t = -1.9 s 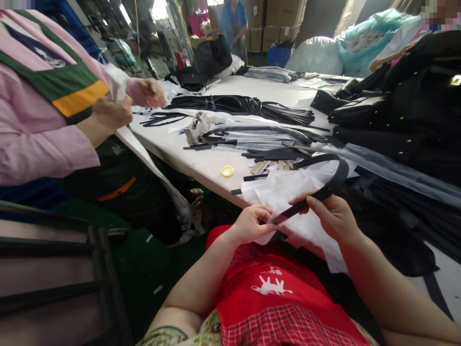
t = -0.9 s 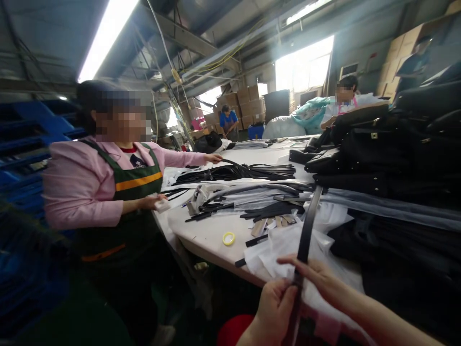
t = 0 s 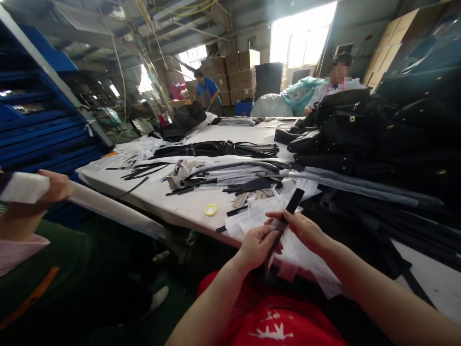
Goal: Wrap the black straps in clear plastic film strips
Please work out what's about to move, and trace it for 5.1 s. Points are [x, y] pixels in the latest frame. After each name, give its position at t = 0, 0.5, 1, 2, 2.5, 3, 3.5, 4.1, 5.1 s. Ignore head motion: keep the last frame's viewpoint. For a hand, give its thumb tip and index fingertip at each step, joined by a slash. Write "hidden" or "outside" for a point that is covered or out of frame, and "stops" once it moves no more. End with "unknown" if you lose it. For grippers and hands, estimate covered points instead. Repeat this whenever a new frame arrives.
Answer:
black strap: [277, 235] [275, 254] [373, 229] hidden hidden hidden hidden hidden hidden
clear plastic film strip: [271, 258] [275, 265] [382, 225] hidden hidden hidden hidden hidden hidden
clear plastic film strip: hidden hidden hidden hidden hidden hidden [279, 242] [265, 254] [287, 280]
left hand: [280, 231]/[280, 242] [285, 235]/[284, 241] [268, 252]/[261, 257] [275, 240]/[276, 231] [216, 213]/[214, 209] [253, 202]/[248, 200] [280, 255]/[273, 261] [268, 240]/[267, 244] [276, 229]/[275, 236]
right hand: [283, 212]/[265, 216] [282, 227]/[270, 231] outside unknown

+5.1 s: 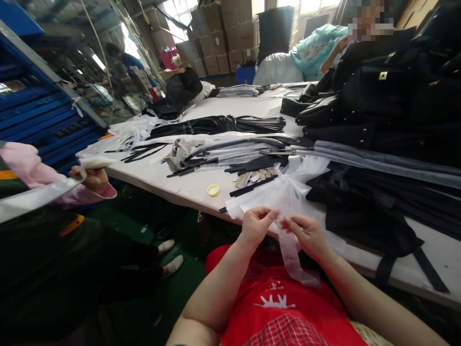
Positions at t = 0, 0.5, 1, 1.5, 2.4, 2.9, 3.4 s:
clear plastic film strip: [292, 259] [271, 264] [250, 261] [254, 249] [257, 253] [262, 244] hidden
black strap: hidden hidden hidden [261, 183] [288, 185] [284, 197] [293, 195]
left hand: [281, 211]/[279, 217] [265, 221]/[258, 229] [256, 236]/[253, 240] [262, 234]/[260, 237] [267, 233]/[264, 238] [270, 227]/[270, 238] unknown
right hand: [284, 219]/[282, 229] [267, 169]/[266, 171] [265, 140]/[259, 148] [255, 177]/[258, 185] [278, 201]/[271, 203] [283, 184]/[271, 188] [297, 172]/[280, 175]

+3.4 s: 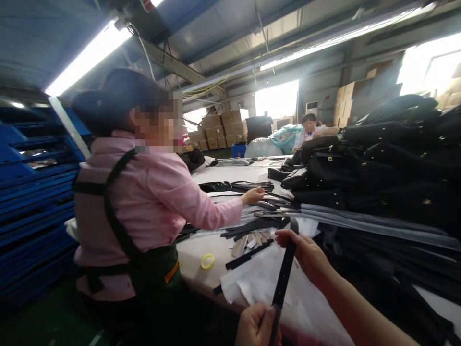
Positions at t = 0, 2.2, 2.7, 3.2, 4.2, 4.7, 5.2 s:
black strap: [287, 264] [384, 193] hidden hidden hidden hidden hidden
clear plastic film strip: hidden hidden hidden hidden [298, 268] [305, 288] [302, 321]

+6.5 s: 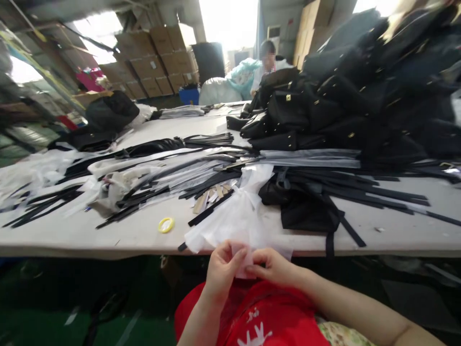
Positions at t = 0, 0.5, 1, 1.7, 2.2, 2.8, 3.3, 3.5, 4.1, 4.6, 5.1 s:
clear plastic film strip: [243, 261] [245, 261] [251, 266] [297, 288] [253, 276] [247, 270] [240, 268] [240, 270] [251, 269] [244, 293] [254, 268]
black strap: hidden hidden [287, 177] [310, 221] [270, 209] [283, 214] [288, 213] [290, 212] [280, 212] [270, 222] [276, 211]
left hand: [249, 248]/[246, 249] [252, 255]/[246, 265] [256, 261]/[255, 272] [289, 283]/[295, 293] [259, 261]/[262, 276] [250, 256]/[253, 259] [245, 260]/[248, 264] [247, 265]/[249, 266] [255, 267]/[256, 273] [256, 256]/[261, 272] [258, 247]/[263, 263]
right hand: [245, 270]/[248, 278] [269, 216]/[265, 217] [290, 179]/[289, 180] [305, 192]/[317, 204] [251, 241]/[252, 258] [274, 215]/[266, 222] [285, 212]/[275, 216] [283, 213]/[274, 216] [267, 218]/[261, 227] [264, 218]/[256, 221] [268, 213]/[258, 218]

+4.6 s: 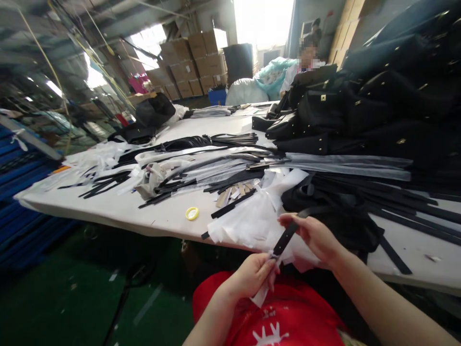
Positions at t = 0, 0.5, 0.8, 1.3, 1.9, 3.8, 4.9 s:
clear plastic film strip: [262, 288] [274, 267] [276, 272] [276, 270] [277, 259] hidden hidden
black strap: [294, 225] [302, 215] [300, 224] [285, 235] [281, 246] hidden hidden
left hand: [277, 255]/[280, 273] [279, 248]/[282, 265] [285, 249]/[287, 265] [282, 242]/[286, 259] [281, 238]/[284, 264] [197, 216]/[196, 212] [273, 204]/[278, 200]
right hand: [288, 220]/[278, 222] [293, 215]/[281, 219] [300, 209]/[287, 211] [293, 212]/[278, 216] [278, 237]/[270, 238] [345, 216]/[341, 216] [321, 230]/[316, 232]

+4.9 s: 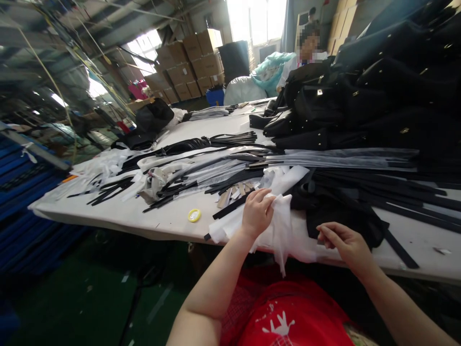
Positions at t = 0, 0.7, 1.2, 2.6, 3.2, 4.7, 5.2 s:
clear plastic film strip: [282, 226] [302, 252] [290, 283] [276, 240] [293, 276] [285, 264] [273, 271]
black strap: hidden hidden hidden hidden [322, 175] [289, 216] [295, 216]
left hand: [271, 203]/[277, 199] [287, 244]/[295, 241] [269, 229]/[272, 230] [275, 239]/[275, 235] [276, 250]/[270, 257] [289, 280]/[281, 276] [277, 259]/[268, 263]
right hand: [321, 227]/[317, 230] [277, 201]/[275, 208] [270, 254]/[261, 251] [275, 247]/[276, 258] [319, 174]/[318, 175] [272, 245]/[267, 246] [277, 230]/[273, 232]

